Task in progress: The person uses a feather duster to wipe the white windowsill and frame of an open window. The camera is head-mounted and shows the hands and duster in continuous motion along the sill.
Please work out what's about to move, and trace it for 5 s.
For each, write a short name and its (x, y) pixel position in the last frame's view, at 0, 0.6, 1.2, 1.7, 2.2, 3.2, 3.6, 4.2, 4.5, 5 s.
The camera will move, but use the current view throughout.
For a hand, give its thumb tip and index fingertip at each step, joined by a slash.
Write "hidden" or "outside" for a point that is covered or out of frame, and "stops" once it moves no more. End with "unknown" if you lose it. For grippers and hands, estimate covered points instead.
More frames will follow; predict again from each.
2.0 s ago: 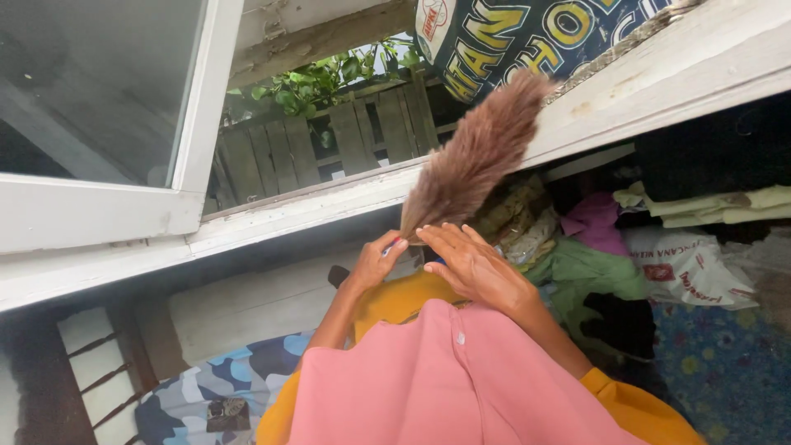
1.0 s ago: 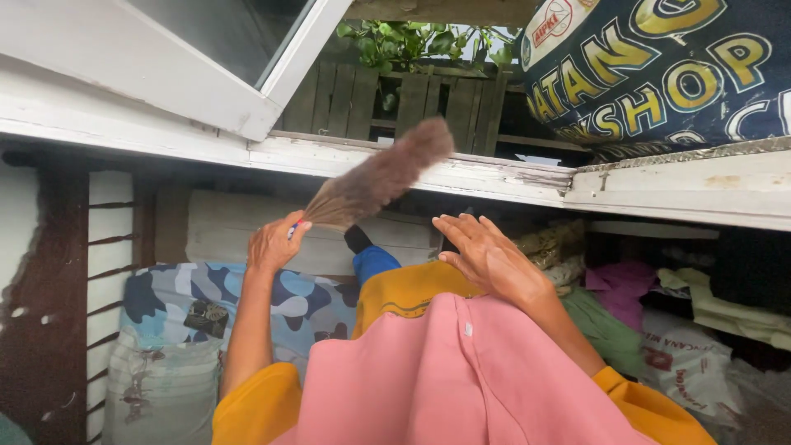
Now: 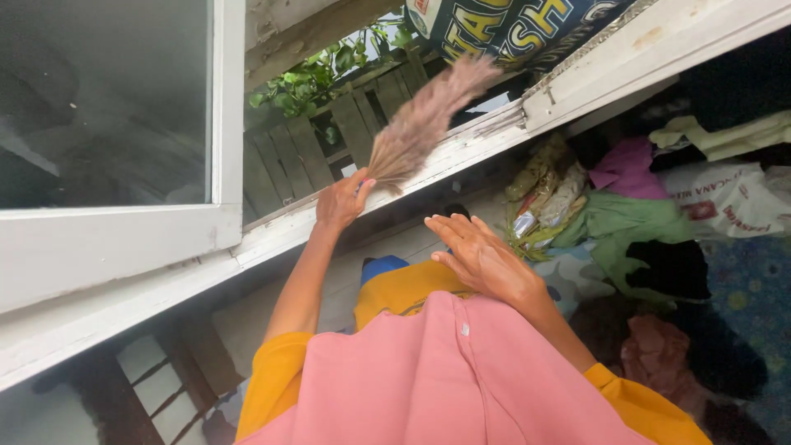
brown feather duster: (417, 131) (381, 148) (295, 168) (294, 221) (18, 436) (280, 233) (192, 208) (203, 172) outside outside
left hand: (372, 184)/(369, 173) (340, 197)/(334, 191) (306, 252)/(294, 245) (332, 281)/(331, 281) (142, 415)/(127, 414) (329, 290)/(334, 284) (259, 287)/(243, 283) (210, 238)/(200, 233) (10, 164)/outside (131, 85)/(112, 70)
right hand: (433, 257)/(430, 224) (439, 249)/(431, 216) (429, 247)/(411, 214) (425, 240)/(400, 209) (411, 259)/(383, 229) (414, 259)/(390, 228) (416, 255)/(392, 225) (420, 241)/(404, 207) (421, 229)/(407, 194) (427, 220)/(418, 184)

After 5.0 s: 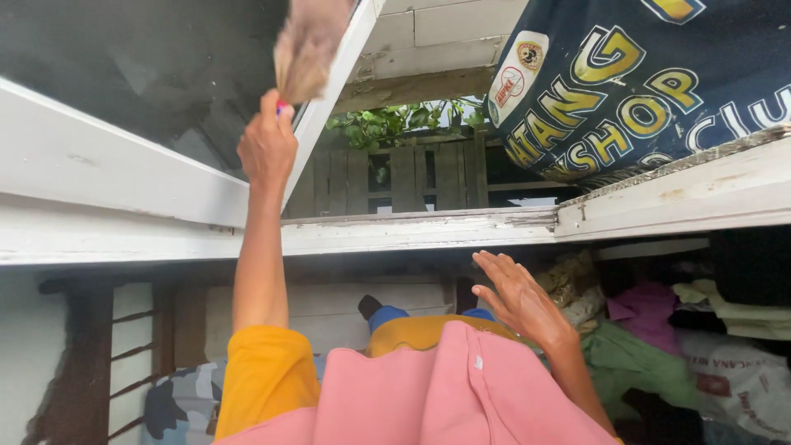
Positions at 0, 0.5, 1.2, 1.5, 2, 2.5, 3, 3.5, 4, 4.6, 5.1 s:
brown feather duster: (309, 43) (338, 109) (282, 225) (149, 199) (274, 268) (169, 283) (301, 299) (318, 282) (195, 247) (257, 161) (315, 175)
left hand: (286, 109)/(278, 95) (316, 138)/(308, 139) (261, 263)/(259, 258) (156, 285)/(136, 270) (258, 337)/(248, 329) (252, 345)/(243, 343) (336, 356)/(333, 354) (342, 339)/(341, 336) (243, 321)/(224, 317) (252, 255)/(239, 244) (276, 242)/(271, 229)
right hand: (476, 291)/(476, 258) (482, 293)/(483, 259) (462, 288)/(455, 256) (466, 293)/(456, 261) (460, 301)/(447, 269) (459, 303)/(445, 271) (454, 308)/(440, 277) (466, 304)/(449, 272) (469, 293)/(455, 262) (431, 296)/(424, 262) (426, 302)/(424, 268)

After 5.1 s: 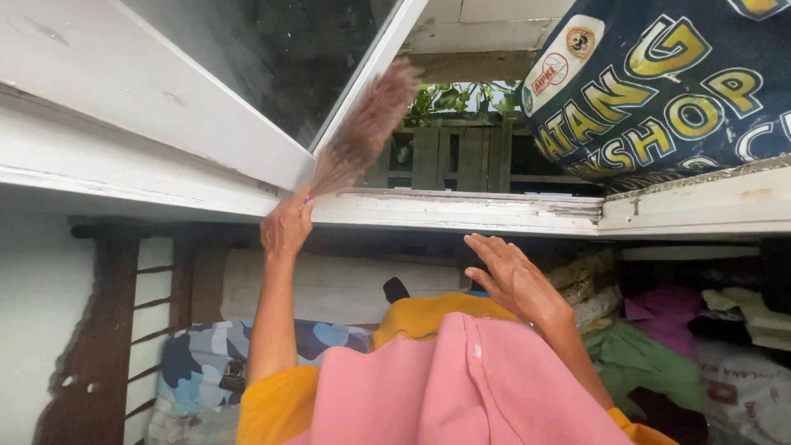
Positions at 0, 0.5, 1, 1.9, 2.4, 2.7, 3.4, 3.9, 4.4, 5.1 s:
brown feather duster: (357, 140) (430, 205) (508, 235) (517, 205) (577, 235) (590, 171) (544, 196) (528, 240) (581, 224) (502, 219)
left hand: (313, 203)/(308, 190) (375, 247)/(374, 236) (439, 260)/(438, 249) (476, 242)/(471, 236) (511, 273)/(514, 267) (504, 240)/(509, 232) (453, 235)/(455, 222) (466, 270)/(461, 265) (519, 266)/(517, 263) (455, 260)/(446, 254)
right hand: (467, 273)/(467, 240) (490, 274)/(497, 241) (495, 295)/(500, 261) (542, 317)/(552, 283) (546, 322)/(555, 290) (542, 318)/(550, 287) (534, 314)/(543, 285) (542, 318)/(549, 288) (556, 309)/(562, 276) (582, 282)/(578, 244)

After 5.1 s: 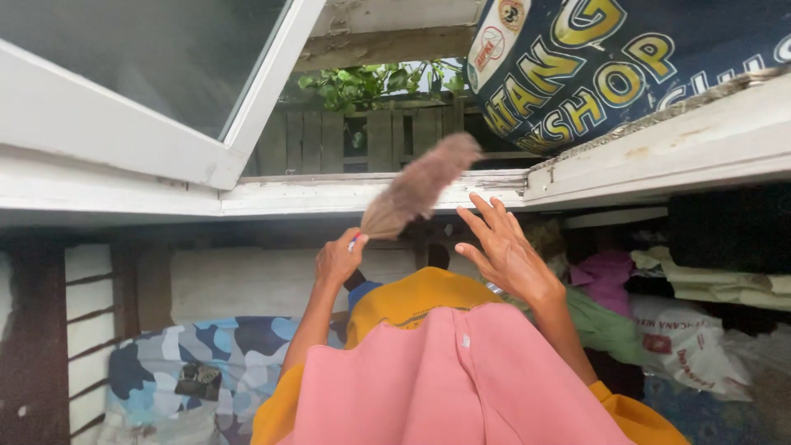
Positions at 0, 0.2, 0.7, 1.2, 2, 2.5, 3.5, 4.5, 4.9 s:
brown feather duster: (412, 193) (312, 163) (278, 217) (260, 239) (239, 235) (198, 189) (138, 45) (239, 171) outside
left hand: (366, 237)/(361, 232) (318, 234)/(313, 231) (306, 286)/(302, 283) (300, 296)/(298, 294) (289, 293)/(288, 292) (237, 291)/(238, 288) (174, 116)/(157, 121) (218, 185)/(207, 198) (37, 212)/(15, 212)
right hand: (460, 249)/(458, 212) (448, 252)/(442, 215) (422, 256)/(410, 223) (413, 253)/(400, 220) (412, 249)/(398, 215) (406, 248)/(393, 215) (407, 240)/(405, 204) (416, 234)/(419, 199) (397, 230)/(391, 195)

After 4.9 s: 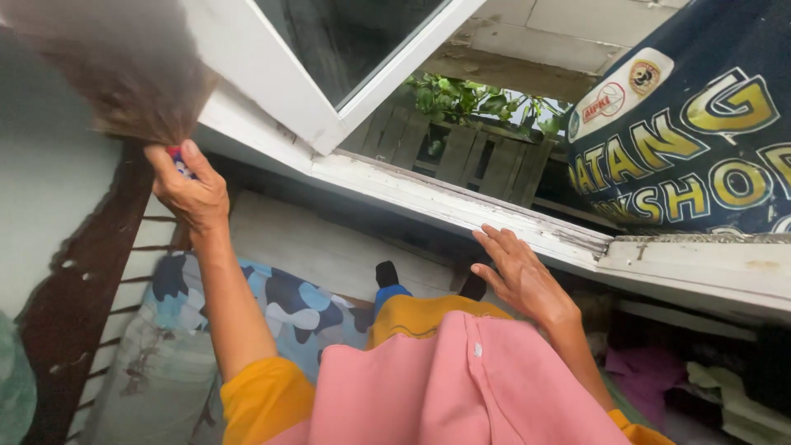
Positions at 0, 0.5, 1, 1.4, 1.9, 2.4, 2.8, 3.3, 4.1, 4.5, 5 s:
brown feather duster: (136, 74) (252, 129) (303, 185) (289, 203) (390, 215) (374, 191) (188, 101) (288, 51) outside (373, 116) (209, 75)
left hand: (188, 143)/(171, 137) (241, 215)/(233, 220) (331, 260)/(329, 269) (317, 286)/(319, 291) (379, 277)/(373, 289) (351, 252)/(345, 260) (229, 164)/(219, 166) (275, 121)/(263, 125) (264, 6)/(256, 21) (340, 142)/(325, 145) (239, 149)/(236, 156)
right hand: (471, 268)/(474, 233) (478, 277)/(476, 241) (480, 278)/(477, 242) (472, 278)/(469, 243) (477, 280)/(474, 245) (476, 276)/(474, 241) (477, 274)/(475, 237) (493, 264)/(496, 227) (496, 268)/(513, 227) (495, 261)/(508, 226) (485, 260)/(490, 222)

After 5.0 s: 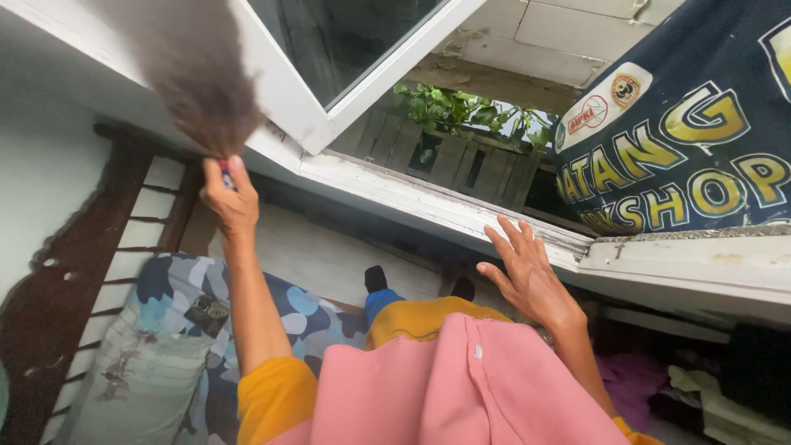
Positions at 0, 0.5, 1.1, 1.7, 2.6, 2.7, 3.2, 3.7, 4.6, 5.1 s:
brown feather duster: (204, 84) (275, 132) (317, 219) (318, 208) (362, 185) (361, 172) (405, 194) (457, 232) (565, 220) (495, 293)
left hand: (234, 158)/(230, 164) (274, 227)/(270, 232) (327, 275)/(332, 282) (329, 273)/(328, 283) (324, 233)/(317, 241) (330, 228)/(321, 233) (359, 235)/(347, 240) (397, 261)/(384, 258) (474, 261)/(469, 270) (444, 304)/(432, 320)
right hand: (480, 268)/(485, 230) (484, 272)/(487, 236) (476, 271)/(477, 235) (471, 272)/(471, 236) (394, 261)/(411, 231) (389, 266)/(405, 234) (361, 309)/(388, 287) (383, 338)/(413, 317) (436, 377)/(467, 358) (432, 385)/(463, 367)

